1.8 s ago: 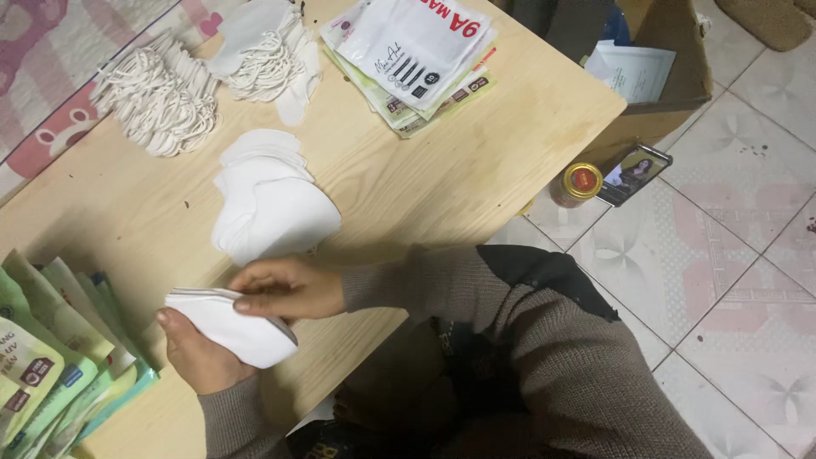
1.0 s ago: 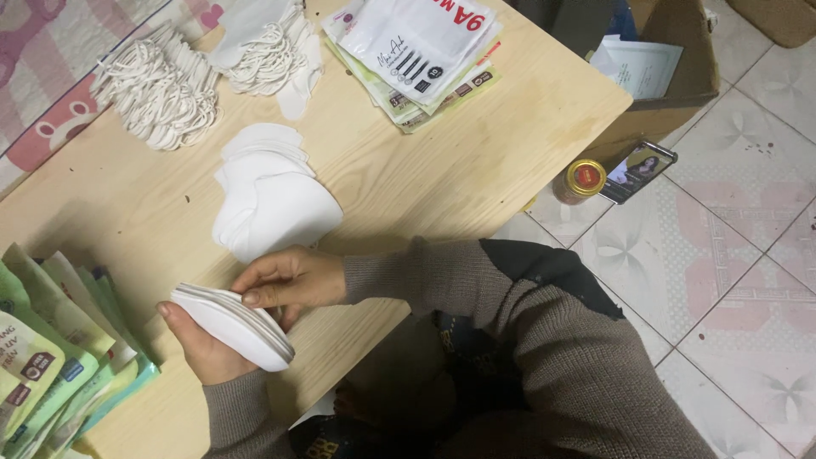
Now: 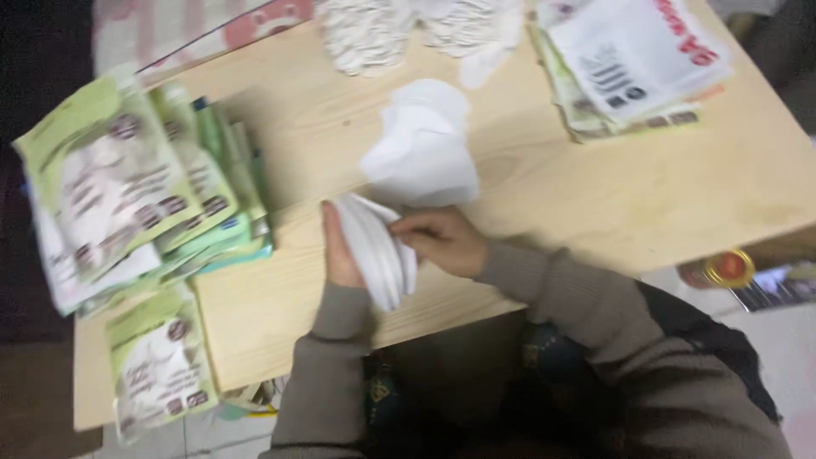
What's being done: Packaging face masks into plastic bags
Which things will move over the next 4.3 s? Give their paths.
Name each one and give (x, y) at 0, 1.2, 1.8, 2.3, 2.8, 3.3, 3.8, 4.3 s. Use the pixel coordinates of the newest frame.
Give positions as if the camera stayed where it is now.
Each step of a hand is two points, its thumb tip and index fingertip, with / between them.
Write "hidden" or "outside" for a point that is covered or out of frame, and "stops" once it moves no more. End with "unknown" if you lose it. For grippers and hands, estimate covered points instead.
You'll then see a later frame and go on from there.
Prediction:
stack of white folded face masks: (376, 250) (366, 258) (365, 258) (363, 259) (362, 259) (363, 259) (365, 259) (371, 260)
left hand: (281, 229)/(334, 211) (317, 206)/(360, 190) (317, 208)/(360, 195) (321, 210)/(362, 196) (323, 209)/(363, 193) (321, 209)/(358, 196) (323, 210)/(363, 197) (327, 214)/(355, 205)
right hand: (402, 239)/(389, 228) (383, 251)/(369, 238) (388, 246)/(371, 236) (380, 252)/(362, 216) (377, 267)/(362, 236) (379, 257)/(363, 242) (383, 250)/(364, 222) (374, 264)/(364, 247)

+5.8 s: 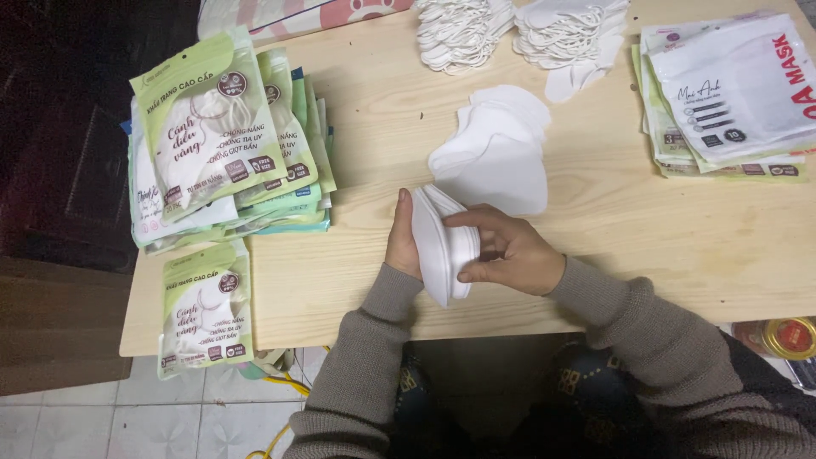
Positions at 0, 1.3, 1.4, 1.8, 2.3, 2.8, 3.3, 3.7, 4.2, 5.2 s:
stack of white folded face masks: (442, 244) (449, 245) (449, 244) (451, 244) (411, 228) (421, 229) (424, 233) (431, 232) (448, 229) (457, 217)
single white face mask: (493, 175) (493, 175) (493, 175) (493, 175) (489, 174) (489, 175) (489, 177) (488, 195) (464, 221) hidden
left hand: (417, 190)/(454, 188) (418, 187)/(447, 188) (415, 192)/(443, 192) (418, 188)/(443, 189) (373, 181)/(396, 171) (386, 180)/(407, 170) (395, 181)/(414, 172) (392, 181)/(422, 172) (403, 187)/(414, 192) (456, 245)/(445, 209)
right hand: (458, 278)/(446, 223) (466, 242)/(457, 216) (460, 239)/(451, 206) (460, 243)/(457, 205) (517, 188)/(537, 146) (520, 188)/(539, 138) (521, 190)/(540, 141) (498, 191)/(497, 184) (436, 251)/(455, 205) (485, 244)/(475, 185)

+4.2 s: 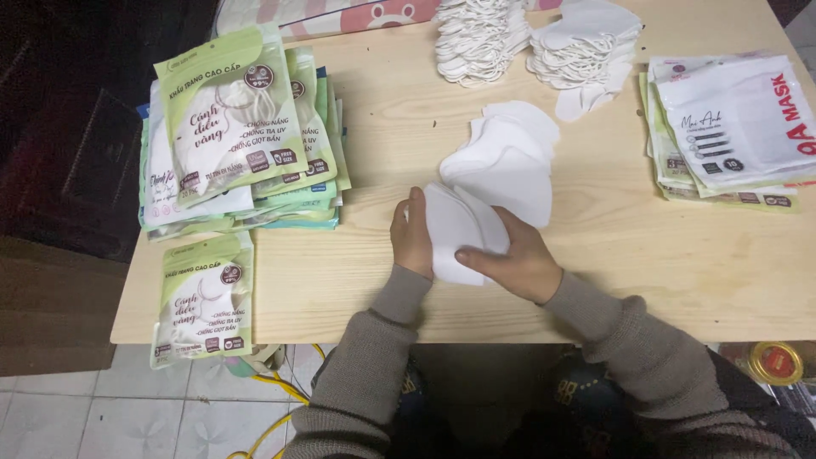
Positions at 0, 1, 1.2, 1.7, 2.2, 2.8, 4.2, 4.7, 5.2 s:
stack of white folded face masks: (459, 232) (468, 222) (477, 221) (476, 212) (471, 210) (464, 186) (455, 216) (407, 201) (401, 204)
plastic bag with purple 9A MASK print: hidden hidden hidden hidden hidden hidden hidden (696, 59) (616, 130)
plastic bag with red 9A MASK print: (734, 120) (734, 120) (734, 120) (734, 120) (734, 120) (734, 120) (734, 120) (738, 111) (637, 151)
left hand: (418, 188)/(426, 195) (465, 248)/(456, 213) (476, 250)/(456, 201) (479, 249)/(429, 180) (429, 183)/(458, 188) (461, 215)/(450, 197) (457, 214)/(444, 186) (392, 212)/(388, 176) (381, 203)/(396, 179)
right hand: (450, 252)/(468, 209) (494, 249)/(488, 191) (470, 254)/(484, 189) (466, 243)/(488, 183) (470, 242)/(497, 183) (481, 208)/(492, 189) (593, 186)/(597, 161) (724, 190)/(710, 184) (625, 169)/(623, 170)

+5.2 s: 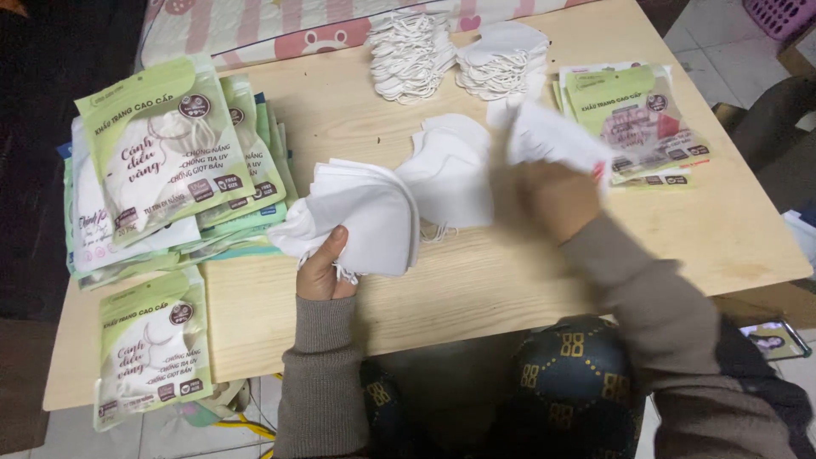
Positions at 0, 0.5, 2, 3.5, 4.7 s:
stack of white folded face masks: (356, 219) (345, 222) (365, 220) (498, 190) (449, 251)
plastic bag with purple 9A MASK print: (542, 134) (454, 221) (430, 261) (396, 257) (376, 260)
plastic bag with red 9A MASK print: (561, 150) (421, 284) (612, 98) (623, 124) (623, 124)
left hand: (335, 221)/(347, 196) (327, 226)/(338, 198) (349, 230)/(349, 196) (467, 242)/(455, 242) (428, 274)/(423, 252)
right hand: (554, 167)/(552, 168) (414, 222)/(408, 212) (616, 148)/(616, 152) (520, 188)/(522, 163) (454, 251)/(447, 227)

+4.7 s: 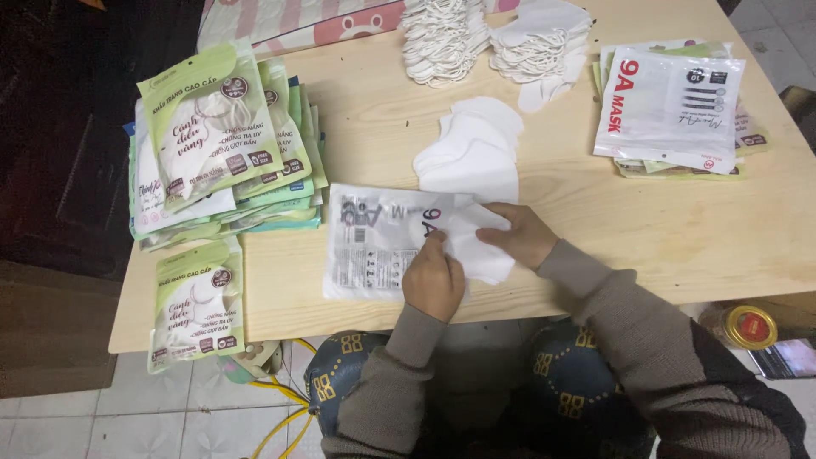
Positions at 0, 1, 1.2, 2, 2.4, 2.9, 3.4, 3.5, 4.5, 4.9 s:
stack of white folded face masks: (469, 237) (450, 245) (439, 246) (435, 277) (448, 296) (449, 264) (442, 280) (443, 280) (362, 303) (187, 336)
plastic bag with purple 9A MASK print: (395, 242) (409, 254) (409, 254) (445, 282) (455, 293) (457, 251) (451, 272) (453, 271) (374, 300) (192, 329)
left hand: (447, 259)/(443, 237) (452, 264)/(453, 248) (461, 267)/(461, 251) (463, 259)/(445, 235) (445, 242)/(443, 226) (397, 235)/(396, 237) (418, 247)/(402, 224) (410, 244)/(392, 218) (354, 335)/(349, 328) (209, 396)/(192, 355)
right hand: (474, 238)/(469, 214) (472, 263)/(471, 240) (467, 264)/(465, 250) (461, 265)/(460, 253) (468, 276)/(464, 261) (472, 228)/(474, 187) (465, 237)/(466, 216) (466, 234)/(465, 211) (410, 251)/(406, 234) (406, 265)/(398, 263)

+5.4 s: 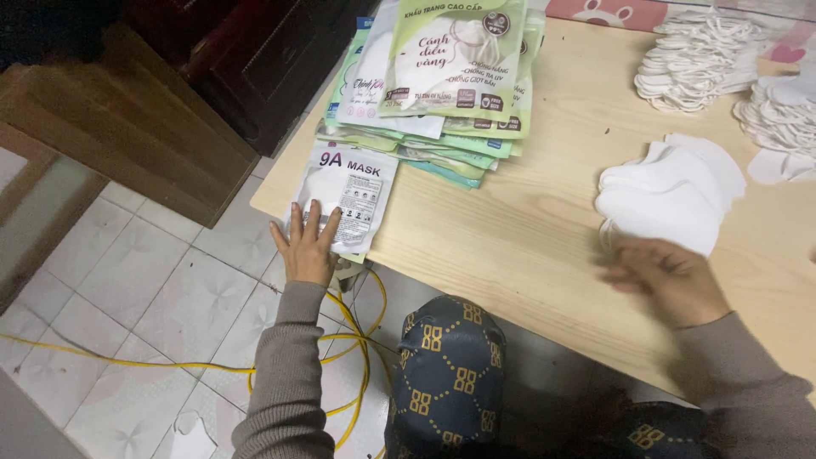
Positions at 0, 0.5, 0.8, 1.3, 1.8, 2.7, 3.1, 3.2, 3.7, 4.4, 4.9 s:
small bunch of white face masks: (660, 209) (658, 211) (652, 212) (653, 222) (660, 226) (618, 280) (606, 287) (605, 285) (601, 278) (612, 286) (611, 284)
left hand: (331, 256)/(337, 209) (469, 277)/(500, 243) (598, 242)/(610, 221) (597, 222)/(597, 210) (608, 213)/(608, 198) (623, 237)/(639, 236) (618, 240)/(627, 238) (614, 236)/(624, 242) (606, 243)/(610, 255) (603, 227)/(616, 233) (619, 243)/(625, 242)
right hand: (629, 252)/(615, 247) (681, 214)/(704, 196) (657, 234)/(690, 203) (694, 219)/(704, 199) (700, 229)/(706, 212) (645, 254)/(643, 245) (632, 254)/(628, 246) (635, 248)/(634, 241) (639, 245)/(634, 237) (638, 254)/(636, 247) (632, 250)/(629, 242)

